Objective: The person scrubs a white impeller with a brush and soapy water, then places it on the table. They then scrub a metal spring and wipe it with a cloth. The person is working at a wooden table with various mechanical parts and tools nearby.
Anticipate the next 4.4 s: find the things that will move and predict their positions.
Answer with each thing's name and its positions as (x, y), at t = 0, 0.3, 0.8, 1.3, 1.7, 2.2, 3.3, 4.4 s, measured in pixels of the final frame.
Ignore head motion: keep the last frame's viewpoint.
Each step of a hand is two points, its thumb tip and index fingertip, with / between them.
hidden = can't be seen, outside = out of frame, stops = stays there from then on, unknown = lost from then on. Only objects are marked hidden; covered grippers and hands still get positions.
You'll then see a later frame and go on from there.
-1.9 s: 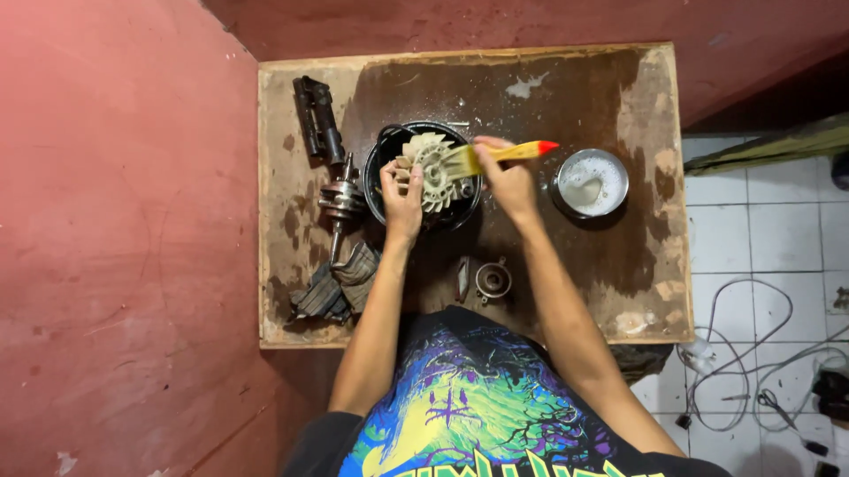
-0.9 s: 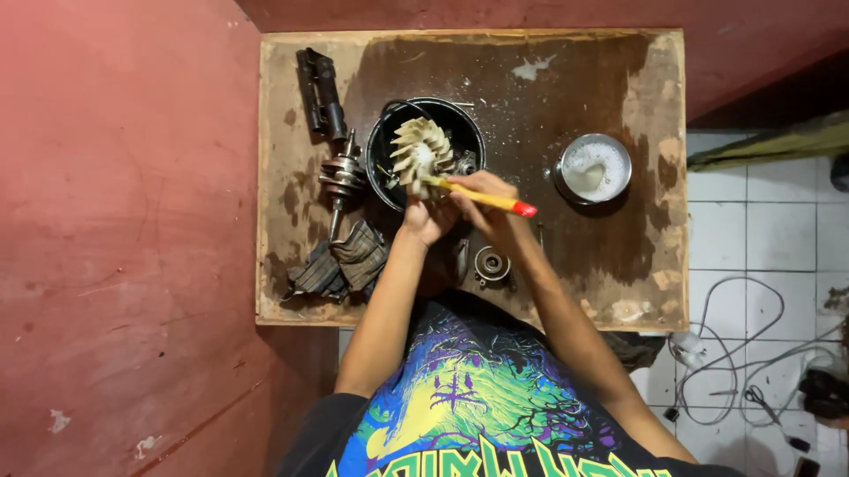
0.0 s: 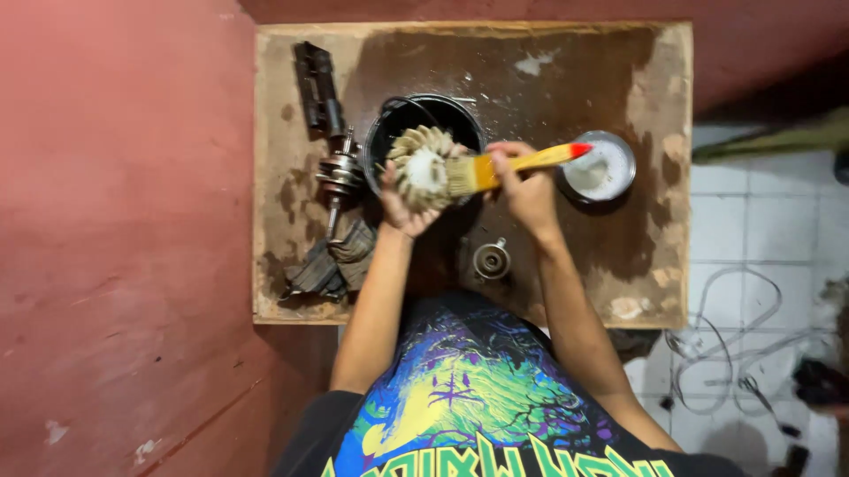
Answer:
white finned impeller: (424, 168) (419, 165) (412, 167) (413, 166) (418, 165) (417, 147) (423, 161) (413, 159)
yellow paintbrush with red tip: (515, 163) (629, 160) (629, 174) (642, 180) (637, 172) (427, 201) (470, 120) (465, 136)
left hand: (385, 160)/(442, 141) (396, 168)/(426, 144) (377, 160)/(415, 135) (380, 158)/(418, 137) (376, 153)/(403, 127) (374, 142)/(404, 129) (388, 146)/(410, 127) (396, 158)/(401, 133)
right hand: (492, 159)/(488, 155) (617, 148)/(616, 148) (619, 163)/(622, 167) (635, 167)/(637, 166) (633, 160)/(634, 156) (409, 206)/(400, 185) (450, 114)/(453, 99) (437, 135)/(441, 124)

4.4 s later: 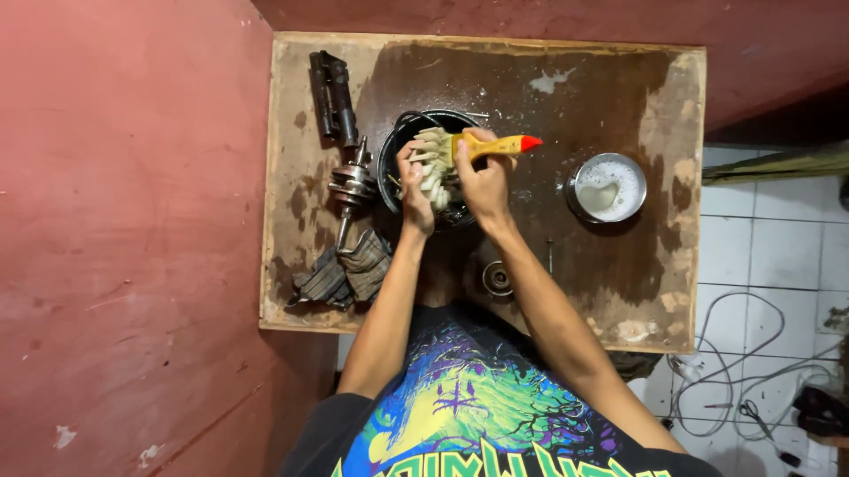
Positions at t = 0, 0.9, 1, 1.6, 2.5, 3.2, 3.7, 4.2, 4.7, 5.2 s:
white finned impeller: (434, 167) (434, 180) (431, 183) (441, 192) (438, 188) (431, 188) (437, 189) (432, 186) (431, 176) (417, 163)
yellow paintbrush with red tip: (487, 147) (479, 156) (483, 147) (478, 170) (489, 139) (483, 156) (465, 175) (476, 166) (500, 149) (499, 155)
left hand: (417, 165)/(423, 141) (398, 154)/(423, 152) (396, 155)/(425, 150) (411, 159)/(442, 157) (404, 153)/(440, 156) (392, 152)/(444, 154) (397, 152)/(441, 163) (388, 147)/(441, 150) (390, 146)/(433, 145) (383, 161)/(403, 138)
right hand: (459, 144)/(464, 133) (461, 172)/(457, 156) (458, 154)/(456, 136) (458, 177)/(452, 158) (462, 144)/(460, 123) (457, 166)/(449, 149) (447, 180)/(439, 163) (454, 178)/(444, 160) (467, 166)/(459, 152) (465, 165)/(465, 157)

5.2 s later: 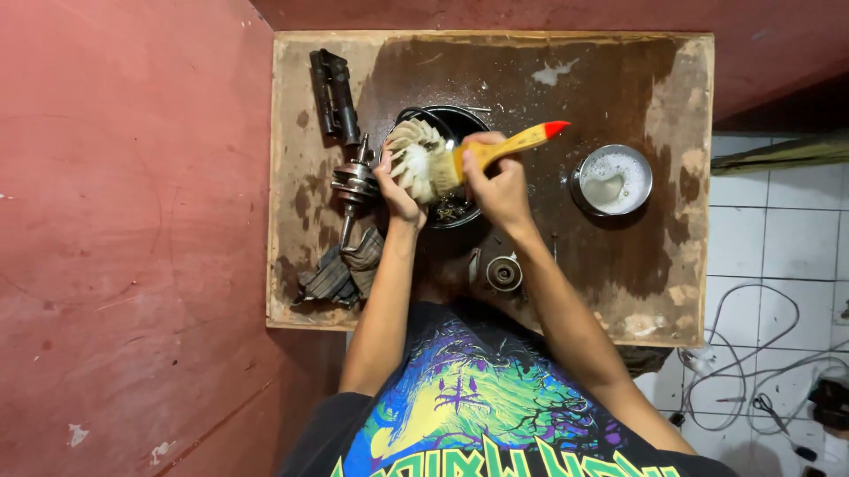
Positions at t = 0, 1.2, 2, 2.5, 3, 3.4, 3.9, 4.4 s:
white finned impeller: (415, 160) (407, 159) (417, 161) (410, 158) (441, 158) (437, 160) (412, 149) (423, 155)
yellow paintbrush with red tip: (496, 150) (478, 157) (523, 151) (512, 172) (507, 176) (494, 176) (459, 199) (448, 172)
left hand: (382, 159)/(401, 135) (387, 174)/(387, 146) (378, 151)/(421, 143) (377, 152)/(414, 134) (414, 161)/(437, 143) (411, 174)/(430, 167) (382, 162)/(405, 144) (398, 159)/(423, 144)
right hand: (462, 161)/(462, 153) (451, 158)/(448, 161) (491, 156)/(490, 143) (473, 173)/(474, 154) (474, 168)/(477, 151) (465, 169)/(467, 152) (441, 195)/(442, 178) (429, 166)/(427, 160)

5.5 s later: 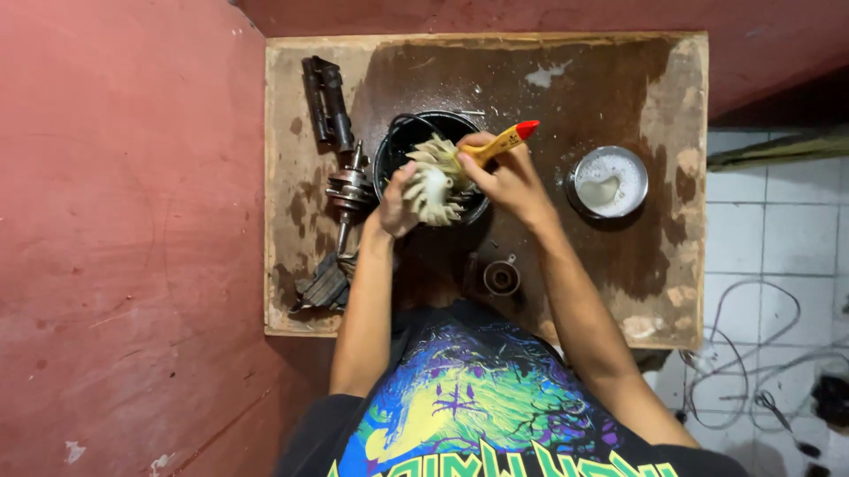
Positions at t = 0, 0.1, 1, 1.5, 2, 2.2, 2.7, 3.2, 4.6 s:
white finned impeller: (438, 180) (437, 177) (437, 135) (430, 133) (425, 135) (418, 144) (423, 152) (434, 167) (424, 165)
yellow paintbrush with red tip: (492, 148) (504, 144) (492, 137) (461, 147) (480, 148) (514, 152) (524, 129) (505, 138) (649, 171)
left hand: (411, 164)/(441, 171) (402, 162)/(435, 162) (428, 160)/(427, 137) (413, 150)/(418, 137) (411, 148)/(408, 133) (402, 156)/(398, 140) (402, 159)/(394, 143) (430, 164)/(421, 161) (408, 166)/(436, 148)
right hand: (464, 154)/(464, 145) (472, 156)/(470, 146) (466, 127)/(472, 114) (442, 145)/(440, 131) (460, 143)/(463, 135) (476, 154)/(479, 152) (489, 128)/(491, 123) (474, 148)/(475, 130) (636, 157)/(642, 153)

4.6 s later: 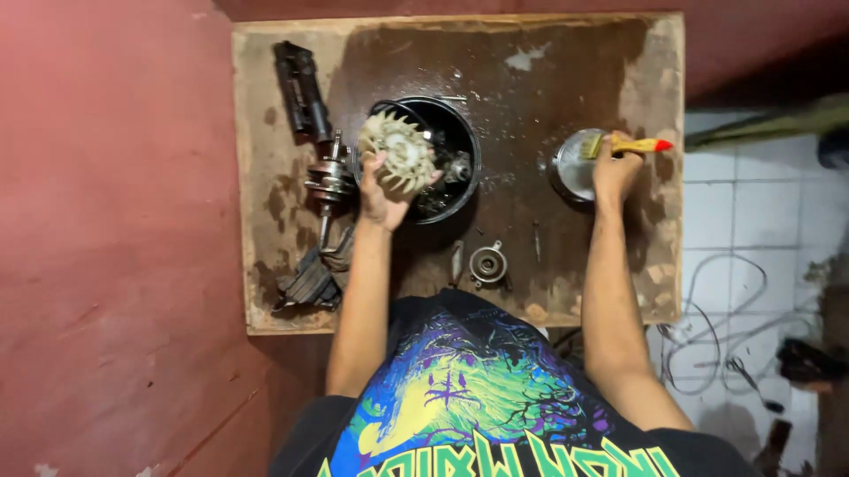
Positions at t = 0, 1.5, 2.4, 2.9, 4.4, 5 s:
white finned impeller: (397, 152) (408, 172) (390, 165) (386, 168) (408, 170) (391, 151)
yellow paintbrush with red tip: (625, 146) (552, 159) (435, 178) (456, 133) (462, 136) (447, 161)
left hand: (380, 154)/(409, 134) (374, 163)/(391, 133) (359, 160)/(391, 148) (354, 150)/(389, 135) (373, 144)/(410, 135) (355, 143)/(384, 130)
right hand: (611, 132)/(617, 128) (533, 147)/(534, 137) (413, 168)/(411, 161) (427, 120)/(427, 110) (433, 129)/(429, 119) (422, 161)/(417, 151)

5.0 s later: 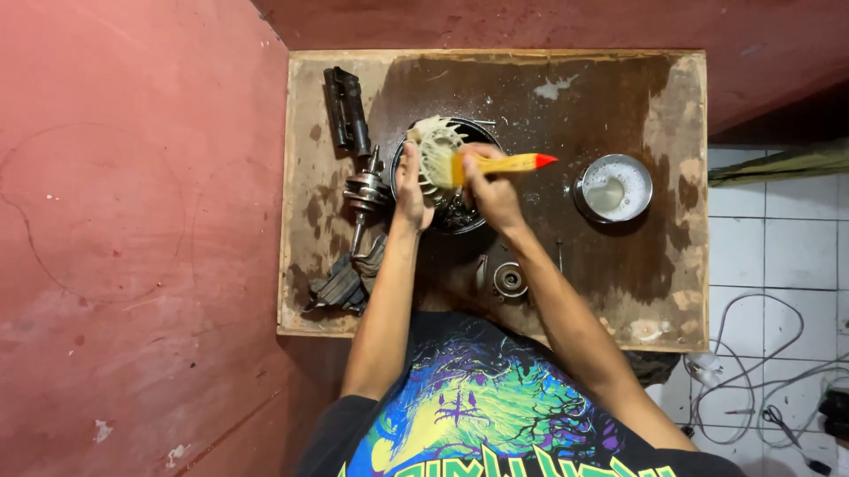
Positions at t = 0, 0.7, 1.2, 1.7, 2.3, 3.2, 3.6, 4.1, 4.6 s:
white finned impeller: (436, 155) (435, 165) (438, 166) (424, 165) (432, 163) (431, 169) (433, 167) (434, 166) (422, 168)
yellow paintbrush with red tip: (488, 166) (484, 160) (472, 194) (476, 178) (486, 165) (485, 180) (466, 200) (510, 181) (502, 197)
left hand: (406, 144)/(432, 136) (405, 150)/(438, 146) (401, 151)/(426, 144) (388, 153)/(414, 145) (403, 152)/(426, 148) (410, 154)/(426, 145) (432, 165)/(428, 156) (429, 162)/(423, 146) (405, 162)/(413, 152)
right hand: (465, 164)/(461, 156) (462, 160)/(458, 152) (450, 184)/(447, 172) (462, 166)/(459, 165) (466, 153)/(461, 152) (469, 181)/(465, 172) (454, 194)/(453, 185) (496, 171)/(496, 157) (486, 189)/(486, 174)

